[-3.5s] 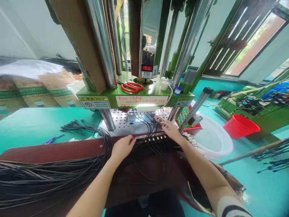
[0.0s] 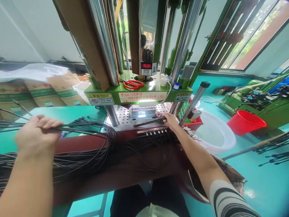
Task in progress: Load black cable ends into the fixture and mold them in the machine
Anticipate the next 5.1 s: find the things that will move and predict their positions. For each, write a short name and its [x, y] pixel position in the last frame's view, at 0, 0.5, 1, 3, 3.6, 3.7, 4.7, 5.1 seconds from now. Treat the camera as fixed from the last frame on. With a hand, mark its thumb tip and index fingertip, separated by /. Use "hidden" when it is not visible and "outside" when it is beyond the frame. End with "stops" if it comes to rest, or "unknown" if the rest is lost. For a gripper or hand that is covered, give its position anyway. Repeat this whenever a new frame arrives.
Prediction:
metal fixture bar: [150, 122] [153, 125] [152, 128] hidden hidden hidden hidden hidden
metal fixture bar: [153, 131] [153, 131] [154, 131] [147, 110] hidden hidden hidden hidden
bunch of black cables with molded ends: [47, 127] [86, 123] hidden hidden hidden hidden hidden hidden
bunch of black cables with metal tips: [158, 145] [158, 145] [158, 145] [151, 124] stops
left hand: [45, 122]/[45, 122] [87, 118]/[86, 123] [149, 154]/[148, 153] [143, 113]/[142, 113] [136, 114]/[136, 113] [135, 114]/[136, 113] [138, 112]/[139, 111] [140, 110]/[141, 111]
right hand: [164, 113]/[162, 116] [170, 124]/[167, 123] [170, 129]/[165, 129] unknown

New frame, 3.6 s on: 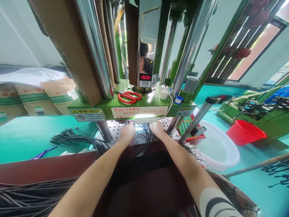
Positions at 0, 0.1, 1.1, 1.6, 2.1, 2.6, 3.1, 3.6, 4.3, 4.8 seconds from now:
left hand: [132, 127]/[132, 126] [131, 127]/[132, 125] [134, 124]/[136, 123] [136, 122]/[138, 123] [140, 124]/[140, 123] [139, 124]/[139, 122] [139, 124]/[140, 124] [139, 123]/[140, 123] [148, 128]/[146, 124] [143, 126]/[142, 121]
right hand: [151, 123]/[151, 124] [152, 122]/[151, 123] [148, 123]/[148, 122] [147, 121]/[147, 120] [143, 125]/[144, 124] [146, 122]/[145, 123] [144, 121]/[144, 123] [145, 122]/[144, 122] [147, 126]/[147, 124] [146, 124]/[145, 123]

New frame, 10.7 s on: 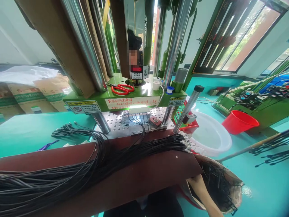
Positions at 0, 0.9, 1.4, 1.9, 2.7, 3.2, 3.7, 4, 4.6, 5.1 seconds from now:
bunch of black cables with metal tips: hidden hidden hidden hidden hidden hidden [168, 148] [166, 147] [174, 165] [165, 161]
right hand: [185, 174]/[183, 167] [185, 174]/[185, 167] [184, 174]/[185, 167] [189, 177]/[186, 168] [196, 194]/[188, 180] [181, 167]/[176, 146] [188, 143]/[182, 140] [186, 143]/[178, 143] [168, 168]/[157, 163] [168, 152]/[157, 146]

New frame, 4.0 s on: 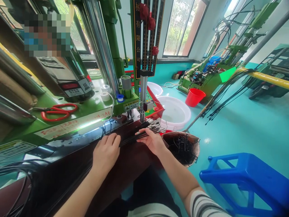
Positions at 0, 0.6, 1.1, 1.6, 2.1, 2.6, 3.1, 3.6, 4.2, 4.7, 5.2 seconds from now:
metal fixture bar: hidden hidden hidden hidden [121, 118] [122, 137] [129, 136] [127, 130] [130, 131] [129, 131] [127, 132]
bunch of black cables with metal tips: [130, 139] [137, 153] [129, 154] [129, 157] [114, 160] [115, 156] [128, 151] [127, 149] [126, 147] [124, 148] hidden
left hand: [115, 144]/[120, 139] [141, 166]/[142, 168] [137, 150]/[142, 155] [133, 148]/[136, 152] [121, 155]/[123, 159] [123, 152]/[124, 156] [137, 149]/[134, 154] unknown
right hand: [147, 128]/[140, 131] [130, 159]/[120, 160] [127, 145]/[117, 143] [119, 150]/[107, 150] [127, 123]/[125, 122] [134, 143]/[127, 140] [139, 141]/[135, 138] [138, 140]/[134, 135] [141, 140]/[136, 135] [140, 140]/[136, 135] [138, 142]/[135, 136]

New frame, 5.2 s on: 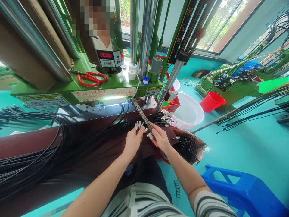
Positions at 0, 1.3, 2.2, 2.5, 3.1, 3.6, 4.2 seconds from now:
metal fixture bar: [143, 116] [142, 117] [140, 121] [137, 121] [136, 124] stops
bunch of black cables with metal tips: hidden [136, 131] [133, 135] [133, 136] [135, 138] stops
right hand: [153, 129]/[149, 122] [152, 129]/[148, 123] [150, 130]/[146, 125] [148, 132]/[145, 125] stops

